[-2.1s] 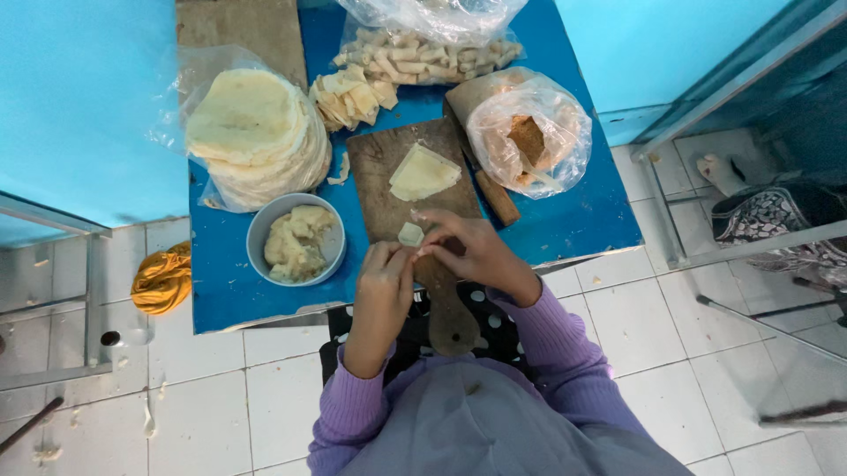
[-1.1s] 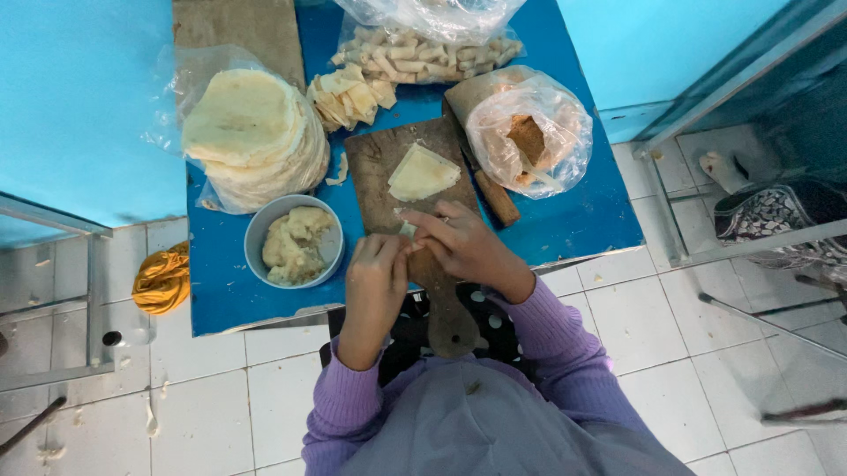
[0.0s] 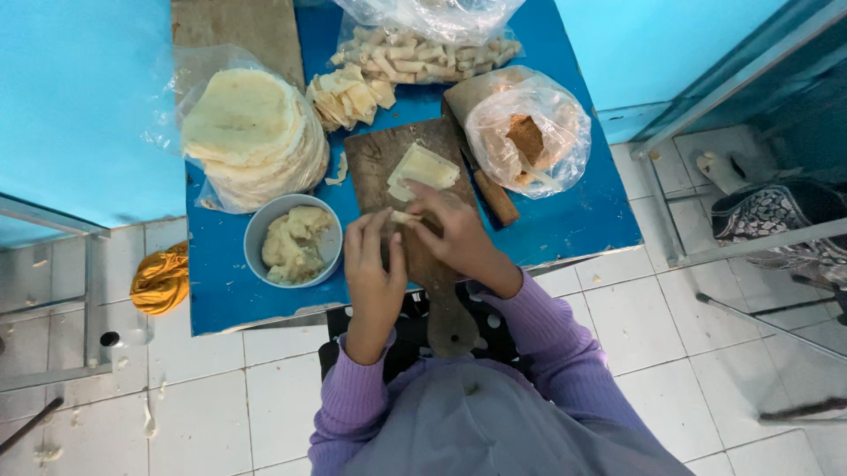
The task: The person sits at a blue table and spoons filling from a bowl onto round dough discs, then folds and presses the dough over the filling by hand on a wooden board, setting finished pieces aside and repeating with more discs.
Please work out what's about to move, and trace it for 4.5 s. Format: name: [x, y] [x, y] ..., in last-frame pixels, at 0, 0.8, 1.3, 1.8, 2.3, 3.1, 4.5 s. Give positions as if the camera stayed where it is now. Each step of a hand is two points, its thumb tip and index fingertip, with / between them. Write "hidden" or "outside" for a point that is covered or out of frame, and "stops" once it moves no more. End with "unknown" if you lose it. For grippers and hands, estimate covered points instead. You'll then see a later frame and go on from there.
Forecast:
small folded dough wrapper: [404, 218] [475, 200] hidden hidden hidden hidden hidden
small folded dough wrapper: [425, 169] [425, 169] [426, 165] [427, 165] [425, 226] [418, 236] [420, 237]
small plastic spoon: [540, 176] [540, 176] [540, 176] [526, 160] [538, 162] [445, 234] [537, 171]
left hand: [395, 236]/[386, 210] [421, 219]/[414, 189] [405, 176]/[392, 166] [404, 163]/[391, 150] [402, 224]/[396, 218] [394, 254]/[388, 243] [409, 256]/[411, 245]
right hand: [413, 224]/[407, 181] [482, 210]/[455, 149] [535, 116]/[551, 81] [530, 166]/[544, 140] [565, 163]/[582, 143] [475, 234]/[493, 213] [445, 251]/[453, 212]

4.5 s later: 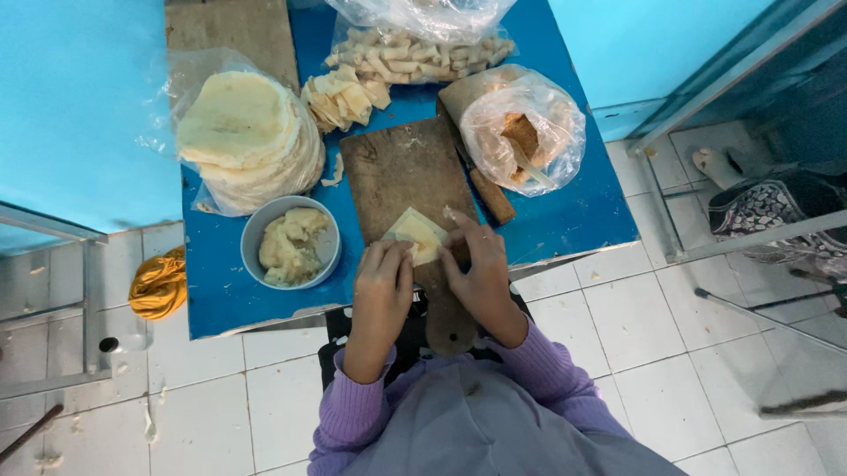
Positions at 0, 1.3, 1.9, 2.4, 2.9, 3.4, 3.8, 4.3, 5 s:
small folded dough wrapper: [417, 237] [413, 231] [412, 233] [409, 231] [407, 227] [408, 224] [406, 225] [407, 224] [427, 197]
left hand: [407, 257]/[408, 245] [412, 258]/[408, 243] [415, 274]/[409, 252] [414, 263]/[405, 249] [406, 246]/[403, 238] [400, 251]/[404, 242] [401, 234]/[402, 227] [397, 234]/[396, 227] [401, 225]/[390, 200]
right hand: [443, 251]/[450, 212] [423, 261]/[420, 225] [428, 256]/[418, 229] [427, 252]/[416, 220] [425, 243]/[411, 210] [425, 239]/[410, 200] [418, 237]/[405, 202] [414, 233]/[404, 202] [437, 202]/[447, 159]

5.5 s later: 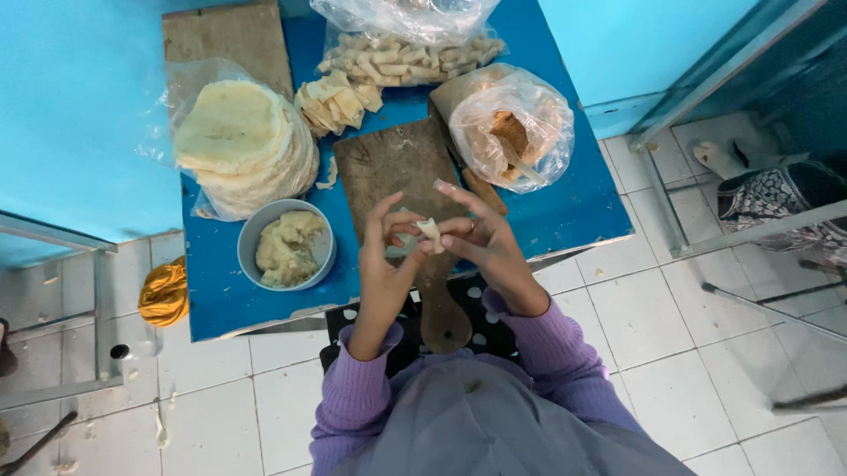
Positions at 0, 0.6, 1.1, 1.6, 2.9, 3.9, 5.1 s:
small folded dough wrapper: [408, 243] [408, 243] [408, 243] [431, 229] [426, 246] stops
small plastic spoon: [523, 167] [523, 167] [523, 167] [518, 153] [531, 158] [447, 235] [449, 231]
left hand: [432, 243]/[398, 196] [400, 247]/[391, 227] [397, 242]/[381, 235] [434, 226]/[426, 224] [403, 253]/[402, 252] [399, 253]/[396, 251] [412, 248]/[399, 243]
right hand: [442, 242]/[440, 185] [500, 60]/outside [530, 183]/[547, 156] [527, 166]/[531, 151] [556, 161]/[556, 146] [481, 226]/[489, 210] [484, 227]/[496, 211]

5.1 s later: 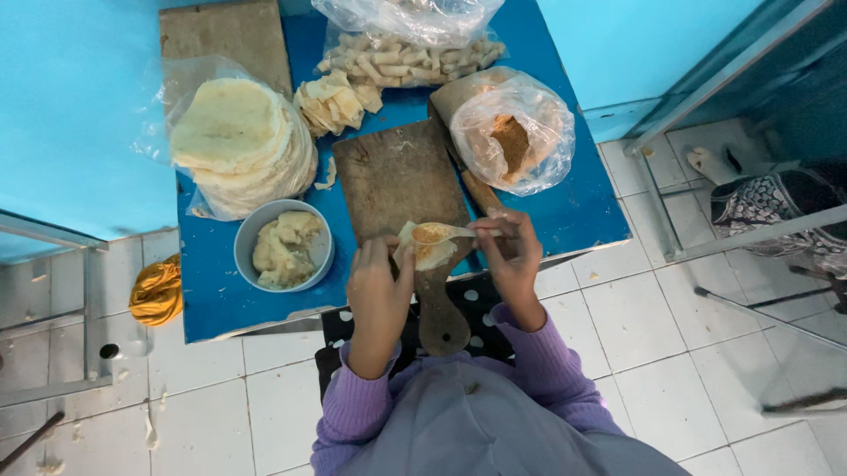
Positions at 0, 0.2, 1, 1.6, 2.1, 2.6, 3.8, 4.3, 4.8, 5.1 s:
small folded dough wrapper: [423, 247] [422, 247] [425, 246] [418, 242] [417, 241] [418, 234] [409, 237] [403, 230] [413, 217] [428, 244]
small plastic spoon: [447, 233] [501, 197] [524, 168] stops
left hand: [409, 250]/[397, 244] [405, 259]/[394, 251] [414, 260]/[414, 253] [414, 261]/[414, 245] [422, 276]/[417, 256] [410, 255]/[412, 245] [404, 242]/[406, 234] [398, 232]/[383, 211] [401, 235]/[391, 209] [435, 253]/[423, 216]
right hand: [482, 230]/[494, 214] [542, 205]/[561, 193] [448, 255]/[455, 218] [429, 261]/[426, 238] [437, 262]/[422, 240] [432, 251]/[424, 219] [424, 246]/[408, 216] [431, 248]/[406, 213] [422, 225]/[432, 164] [438, 245]/[444, 175]

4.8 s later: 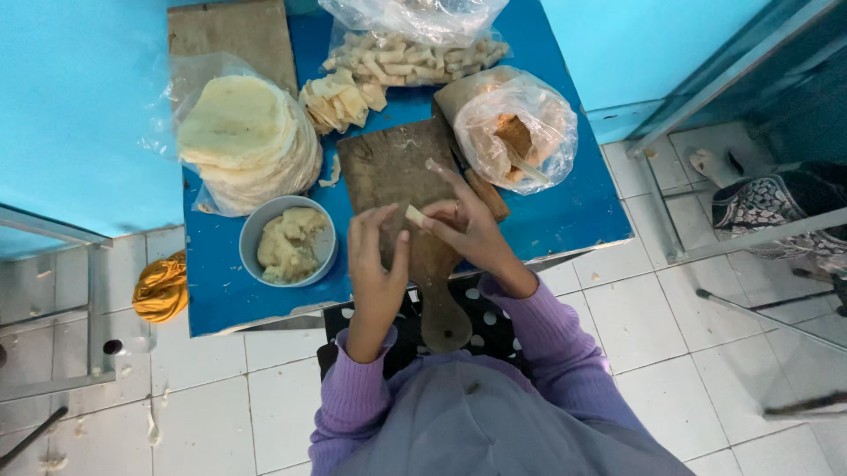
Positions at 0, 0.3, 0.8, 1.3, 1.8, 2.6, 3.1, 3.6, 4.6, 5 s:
small folded dough wrapper: [416, 216] [431, 243] [453, 62] hidden hidden hidden hidden hidden hidden hidden
plastic bag of brown filling: [512, 128] [512, 128] [512, 128] [505, 134] [503, 148] stops
stack of round dough wrappers: [236, 122] [236, 122] [236, 122] [236, 122] [236, 122] [244, 117] [342, 31] [445, 185] [409, 259] [410, 261]
left hand: [404, 233]/[394, 207] [438, 251]/[426, 214] [449, 226]/[435, 186] [446, 235]/[439, 208] [427, 255]/[422, 233] [336, 263]/[325, 257] [373, 276]/[351, 253] [396, 274]/[381, 242] [401, 303]/[391, 266] [407, 306]/[397, 256]
right hand: [425, 224]/[435, 163] [441, 243]/[447, 173] [483, 77]/outside [519, 97]/[514, 63] [509, 107]/[514, 40] [277, 150]/[200, 90] [376, 2]/outside [494, 202]/[531, 149] [423, 305]/[440, 269] [422, 300]/[445, 259]

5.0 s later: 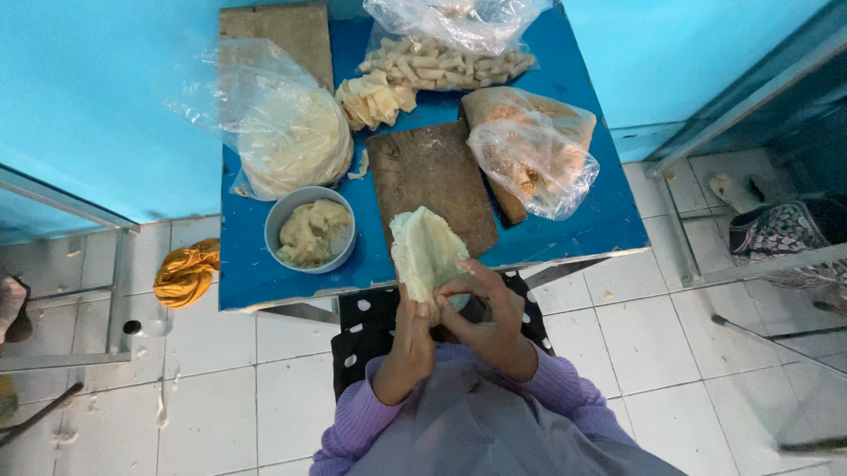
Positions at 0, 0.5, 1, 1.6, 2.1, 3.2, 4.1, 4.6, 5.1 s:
stack of round dough wrappers: [427, 255] [433, 255] [437, 258] [417, 269] [412, 273] [369, 288] [334, 296] [414, 273] [425, 269]
single thin round dough wrapper: hidden hidden hidden [442, 263] [445, 258] [474, 278] [427, 195] stops
left hand: [421, 302]/[414, 253] [435, 305]/[430, 253] [453, 304]/[427, 253] [402, 277]/[394, 248] [399, 279]/[398, 265] [327, 288]/[319, 257] [291, 311]/[275, 283] [379, 302]/[386, 259] [401, 310]/[418, 268]
right hand: [436, 296]/[462, 256] [444, 292]/[472, 246] [450, 289]/[475, 238] [456, 259]/[476, 217] [439, 277]/[455, 228] [496, 257]/[512, 198] [459, 241]/[426, 209] [420, 340]/[429, 293] [426, 324]/[440, 281]

